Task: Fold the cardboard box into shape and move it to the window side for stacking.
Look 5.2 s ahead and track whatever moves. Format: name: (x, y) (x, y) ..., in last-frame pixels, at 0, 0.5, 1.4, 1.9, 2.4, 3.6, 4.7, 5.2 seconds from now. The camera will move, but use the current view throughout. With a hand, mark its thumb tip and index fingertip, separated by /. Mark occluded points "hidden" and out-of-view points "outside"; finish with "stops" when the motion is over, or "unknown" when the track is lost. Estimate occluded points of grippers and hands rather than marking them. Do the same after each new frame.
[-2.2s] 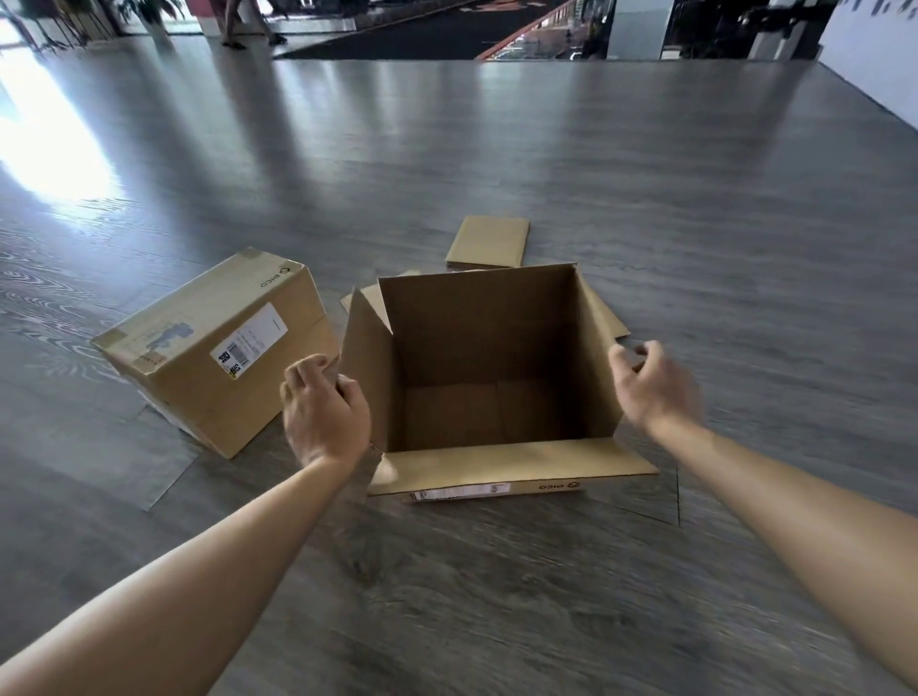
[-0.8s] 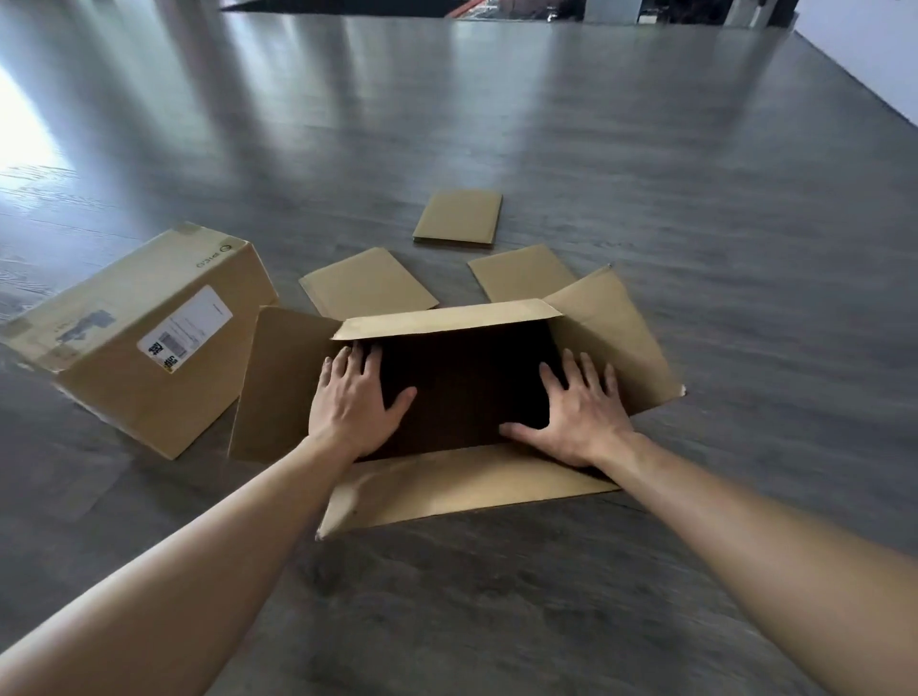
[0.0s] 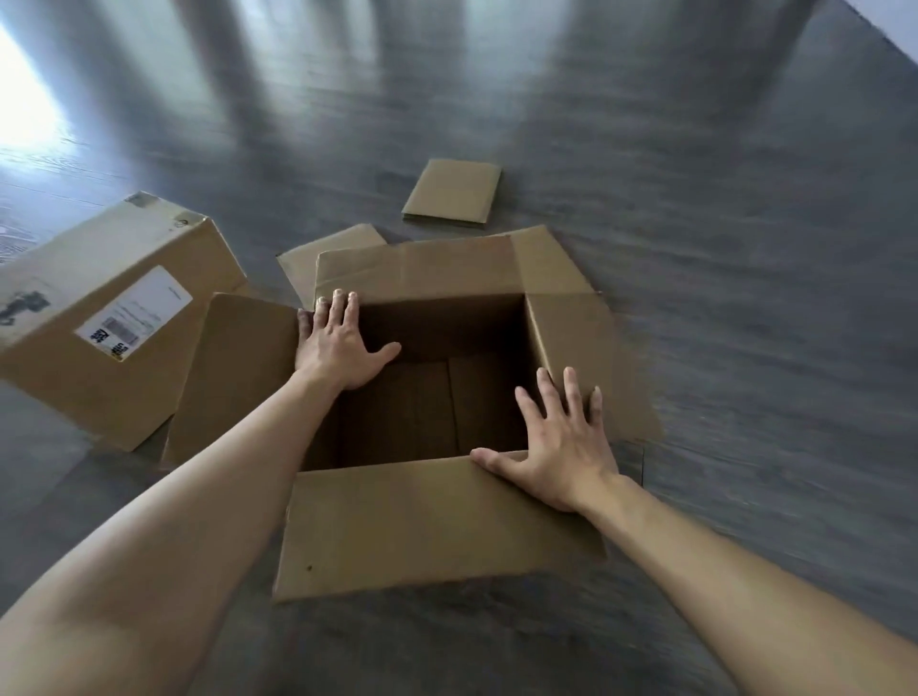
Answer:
brown cardboard box with white label: (438, 402) (423, 403) (428, 406) (433, 400) (423, 406) (423, 394) (425, 382) (429, 394)
left hand: (396, 340)/(348, 290) (284, 360)/(214, 313) (429, 456)/(387, 388) (419, 463)/(376, 387) (405, 446)/(374, 385) (416, 371)/(387, 315) (361, 287)/(273, 245) (383, 381)/(347, 335)
right hand: (478, 449)/(519, 383) (483, 438)/(525, 374) (529, 425)/(574, 359) (586, 387)/(636, 354) (444, 518)/(478, 401) (468, 370)/(500, 312) (480, 401)/(504, 353) (486, 394)/(563, 319)

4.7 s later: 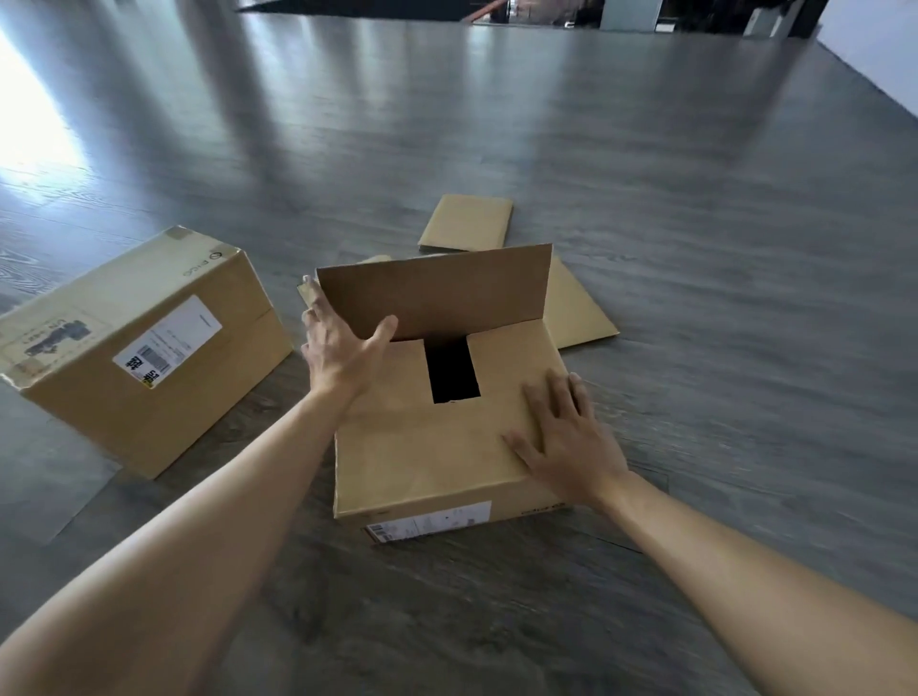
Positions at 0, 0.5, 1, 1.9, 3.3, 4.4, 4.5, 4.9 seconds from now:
left hand: (391, 317)/(308, 276) (414, 407)/(377, 362) (421, 432)/(395, 382) (370, 392)/(350, 428) unknown
right hand: (508, 428)/(529, 381) (516, 421)/(590, 347) (491, 426)/(518, 374) (536, 375)/(567, 396) unknown

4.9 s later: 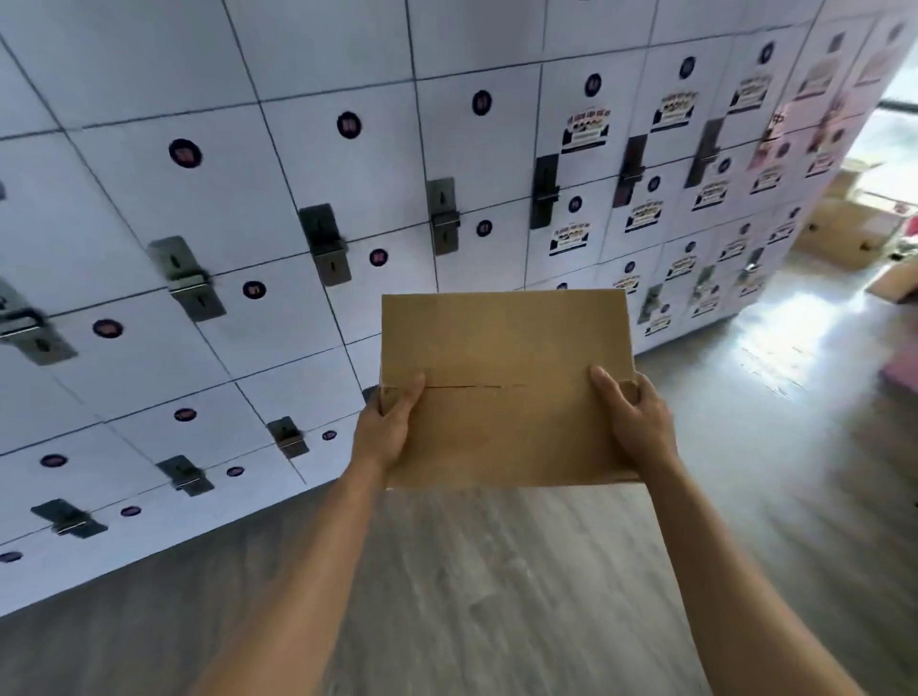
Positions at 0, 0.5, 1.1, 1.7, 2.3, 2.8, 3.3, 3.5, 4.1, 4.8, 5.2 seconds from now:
brown cardboard box with white label: (509, 387) (680, 344) (848, 292) (891, 215) outside outside outside outside (917, 135) outside outside
left hand: (433, 368)/(419, 379) (630, 293)/(602, 308) (806, 238)/(778, 250) (861, 170)/(830, 191) outside/(885, 158) outside/(898, 142) outside/(903, 134) outside/(907, 124) (899, 112)/(881, 125) outside/(902, 132) (912, 150)/(890, 162)
right hand: (608, 365)/(615, 377) (773, 326)/(766, 353) outside outside outside outside outside outside outside outside outside

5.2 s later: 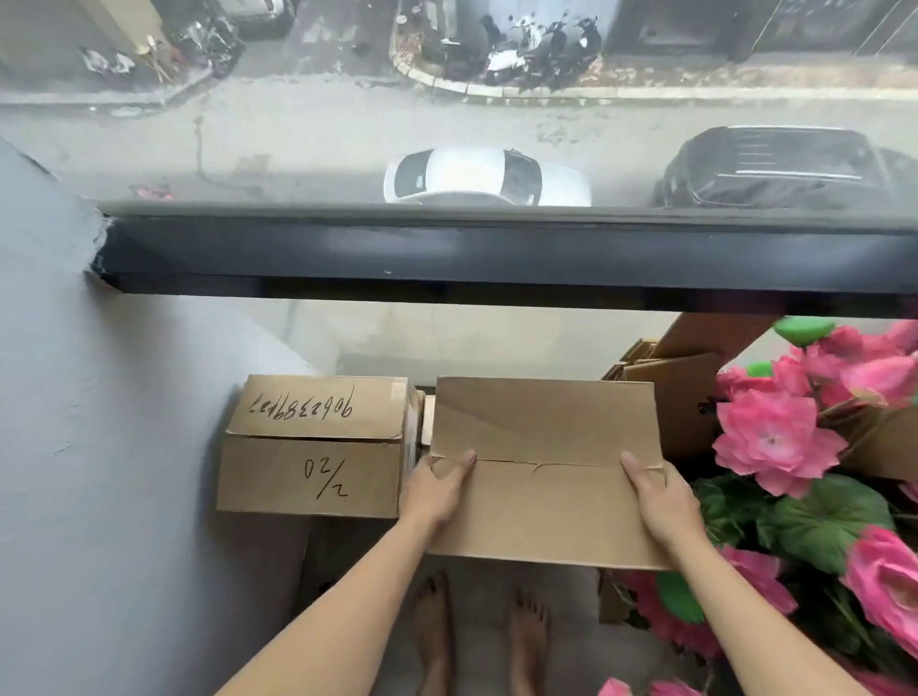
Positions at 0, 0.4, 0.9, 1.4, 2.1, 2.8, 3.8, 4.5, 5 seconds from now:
brown cardboard box with white label: (546, 469) (525, 450) (520, 451) (493, 446) (479, 443) (479, 443) hidden hidden hidden
left hand: (471, 445)/(436, 453) (461, 434)/(433, 445) (502, 451)/(458, 410) (496, 474)/(466, 418) (486, 511)/(457, 453) outside unknown
right hand: (624, 450)/(632, 462) (584, 433)/(591, 444) (589, 432)/(591, 451) (561, 435)/(581, 435) (582, 521)/(622, 488) outside unknown

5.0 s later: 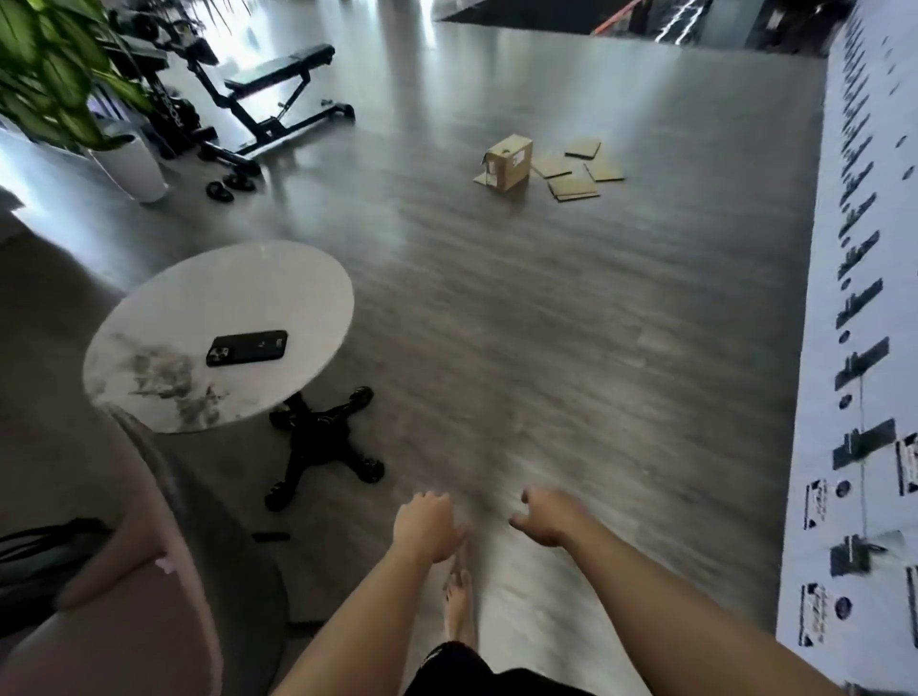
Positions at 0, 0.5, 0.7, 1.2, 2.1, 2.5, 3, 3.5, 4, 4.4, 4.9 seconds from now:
left hand: (463, 514)/(444, 502) (493, 325)/(478, 324) (509, 275)/(494, 277) (488, 199)/(477, 205) (503, 113)/(493, 121) (503, 95)/(496, 104) (522, 79)/(515, 87) (538, 67)/(529, 75) (509, 60)/(505, 69) (509, 62)/(502, 70) (503, 73)/(494, 80)
right hand: (509, 509)/(526, 501) (526, 340)/(540, 345) (534, 286)/(546, 292) (515, 206)/(526, 213) (523, 123)/(531, 130) (521, 100)/(529, 107) (538, 84)/(545, 91) (550, 73)/(556, 79) (528, 61)/(534, 67) (520, 61)/(525, 67) (520, 73)/(524, 78)

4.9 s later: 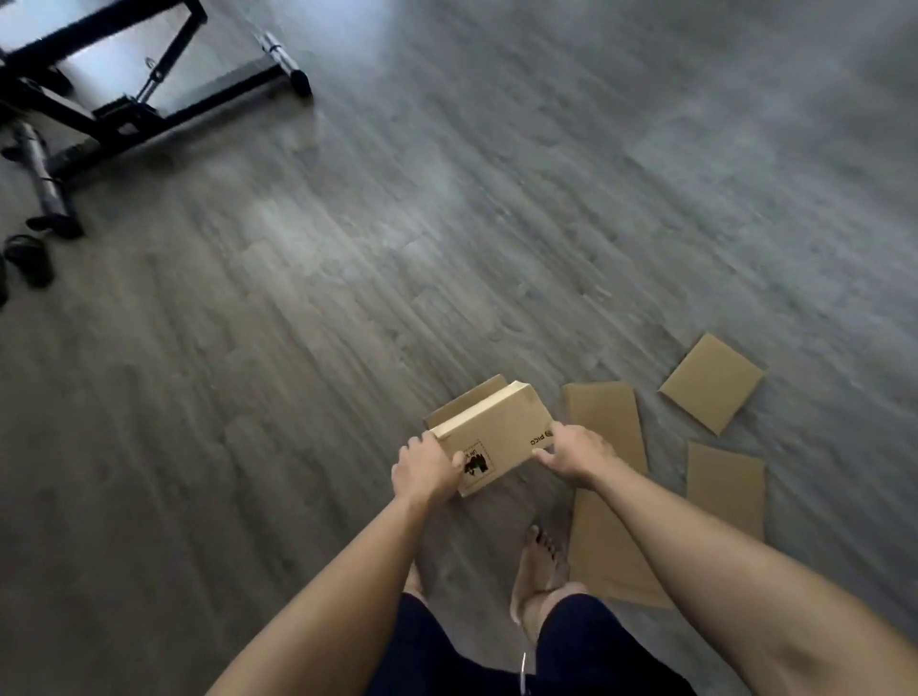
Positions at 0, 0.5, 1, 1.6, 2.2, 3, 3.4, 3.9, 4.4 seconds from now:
cardboard box with battery warning mark: (488, 435) (488, 435) (490, 387) (477, 361) (479, 367) (478, 370) (480, 371) (477, 357) (480, 365)
left hand: (460, 451)/(432, 442) (457, 444)/(415, 442) (457, 380)/(443, 384) (452, 375)/(429, 351) (447, 383)/(430, 366) (463, 404)/(464, 393) (471, 393)/(473, 380) (461, 380)/(447, 363) (442, 383)/(411, 355)
right hand: (533, 449)/(553, 440) (508, 429)/(531, 410) (504, 369)/(539, 349) (500, 373)/(541, 353) (504, 394)/(528, 375) (503, 401)/(506, 388) (487, 393)/(489, 382) (499, 373)/(507, 363) (505, 381)/(541, 358)

